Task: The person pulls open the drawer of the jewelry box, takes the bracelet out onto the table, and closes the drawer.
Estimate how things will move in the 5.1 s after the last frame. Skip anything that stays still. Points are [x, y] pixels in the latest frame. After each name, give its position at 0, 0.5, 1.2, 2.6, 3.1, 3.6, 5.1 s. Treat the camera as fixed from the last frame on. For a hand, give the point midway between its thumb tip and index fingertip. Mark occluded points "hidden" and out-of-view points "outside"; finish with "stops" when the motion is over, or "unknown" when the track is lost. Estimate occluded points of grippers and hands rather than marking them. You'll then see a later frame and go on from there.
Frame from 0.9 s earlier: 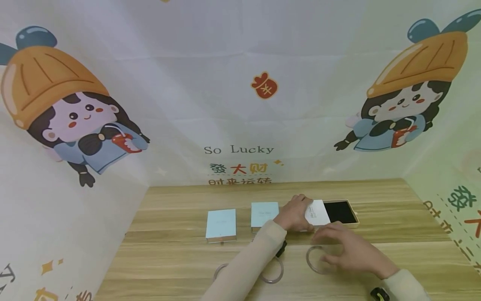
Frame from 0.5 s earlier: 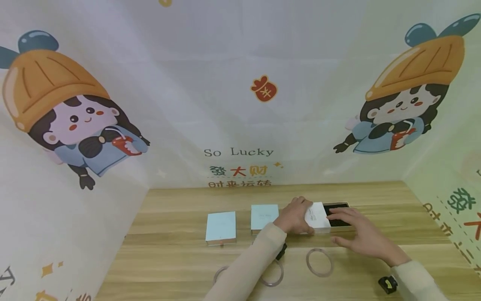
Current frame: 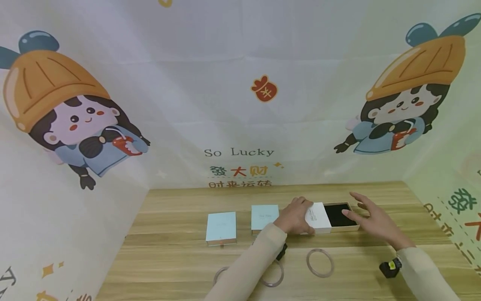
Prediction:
black-lined drawer of the white jewelry box: [340, 216] [340, 216] [341, 216] [331, 217] [328, 216] hidden hidden
left hand: [303, 213] [303, 213] [303, 213] [304, 212] [304, 212] [303, 212] [296, 219]
right hand: [333, 198] [345, 195] [340, 208] [330, 211] [319, 211] [315, 212] [308, 207]

